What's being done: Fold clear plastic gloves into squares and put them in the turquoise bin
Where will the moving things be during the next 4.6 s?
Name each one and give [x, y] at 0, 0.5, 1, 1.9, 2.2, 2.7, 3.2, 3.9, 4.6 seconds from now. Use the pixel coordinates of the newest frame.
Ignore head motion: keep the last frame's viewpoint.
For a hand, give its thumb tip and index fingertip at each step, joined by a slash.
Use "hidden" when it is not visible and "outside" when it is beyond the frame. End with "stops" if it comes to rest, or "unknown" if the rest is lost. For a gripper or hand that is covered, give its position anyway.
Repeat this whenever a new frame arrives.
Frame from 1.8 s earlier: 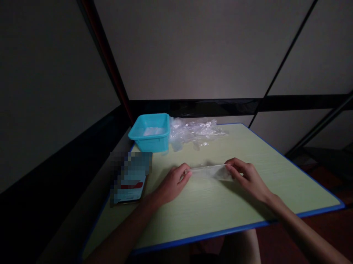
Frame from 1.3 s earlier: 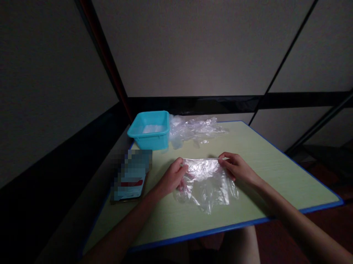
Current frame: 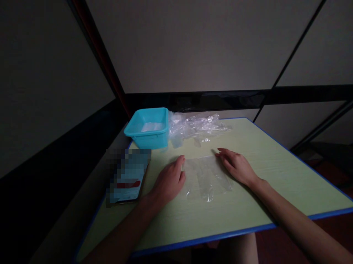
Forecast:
clear plastic glove: [205, 177] [200, 177] [202, 178] [204, 178] [202, 180] [195, 187] [190, 188] [200, 174] [206, 170]
left hand: [181, 173]/[186, 159] [192, 175]/[195, 159] [191, 177]/[195, 162] [180, 170]/[184, 159] [181, 168]/[185, 159] [179, 166]/[181, 158] [177, 168]/[181, 163] [178, 168]/[182, 164] [220, 177]/[206, 154]
right hand: [222, 158]/[216, 150] [205, 171]/[197, 157] [208, 174]/[201, 157] [227, 164]/[214, 156] [231, 164]/[217, 158] [230, 174]/[217, 176] [216, 196]/[196, 156] [221, 189]/[205, 152] [206, 182]/[203, 152]

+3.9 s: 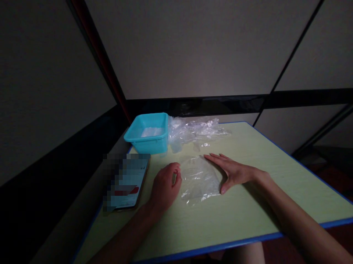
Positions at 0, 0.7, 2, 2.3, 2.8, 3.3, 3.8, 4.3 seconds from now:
clear plastic glove: [199, 180] [206, 175] [202, 176] stops
left hand: [177, 173]/[181, 169] [220, 183]/[206, 159] [186, 155]/[193, 165] [184, 155]/[192, 166] [188, 155]/[193, 166] stops
right hand: [221, 195]/[205, 157] [206, 188]/[202, 157] [211, 165]/[205, 160] [214, 174]/[211, 171] [228, 192]/[229, 198] [229, 191]/[231, 196] [229, 189]/[230, 196] [225, 184]/[221, 189]

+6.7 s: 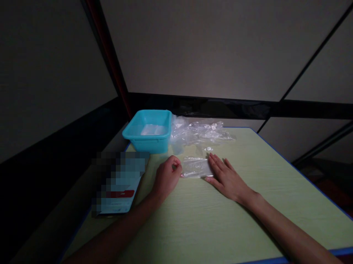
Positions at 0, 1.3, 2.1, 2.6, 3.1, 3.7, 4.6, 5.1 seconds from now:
clear plastic glove: [196, 167] [192, 166] [200, 167] [203, 169] [204, 171] [201, 166] hidden hidden
left hand: [179, 166]/[180, 167] [226, 175]/[210, 157] [203, 176]/[193, 159] [199, 178]/[194, 158] [191, 171]/[200, 159] [209, 201]/[217, 179] unknown
right hand: [205, 179]/[207, 158] [213, 178]/[206, 160] [205, 179]/[207, 159] [223, 163]/[216, 150] [229, 176]/[224, 178] [228, 193]/[218, 184] stops

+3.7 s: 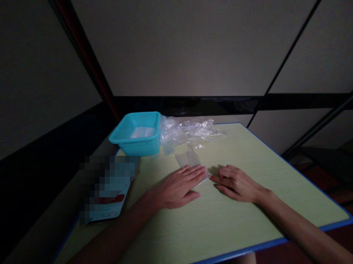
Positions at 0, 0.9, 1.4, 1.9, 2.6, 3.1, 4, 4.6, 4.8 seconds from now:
right hand: [218, 188]/[209, 180] [217, 188]/[208, 180] [216, 187]/[209, 178] [217, 187]/[208, 176] [207, 204]/[197, 183] [209, 209]/[196, 180] unknown

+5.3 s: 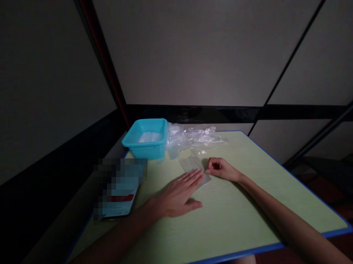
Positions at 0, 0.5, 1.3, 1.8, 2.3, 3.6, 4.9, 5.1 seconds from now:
clear plastic glove: [195, 169] [195, 169] [195, 171] [197, 175] [196, 174] stops
left hand: [202, 208]/[206, 177] [201, 215]/[207, 186] [194, 200]/[198, 194] [196, 209]/[201, 199] [208, 231]/[214, 192] stops
right hand: [205, 172]/[212, 172] [206, 180]/[215, 176] [209, 179]/[217, 176] [209, 169]/[218, 173] [211, 171]/[202, 168] [202, 180]/[192, 164] [190, 164]/[182, 161] [204, 167]/[198, 170]

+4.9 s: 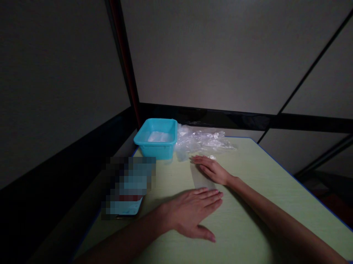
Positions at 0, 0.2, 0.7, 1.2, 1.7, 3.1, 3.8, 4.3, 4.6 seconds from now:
right hand: [200, 167]/[192, 163] [216, 172]/[209, 174] [223, 189]/[218, 189] [214, 199]/[204, 176] [214, 201]/[206, 172] [226, 200]/[224, 203] [224, 199]/[225, 203] [224, 199]/[219, 199] [224, 196]/[218, 196]

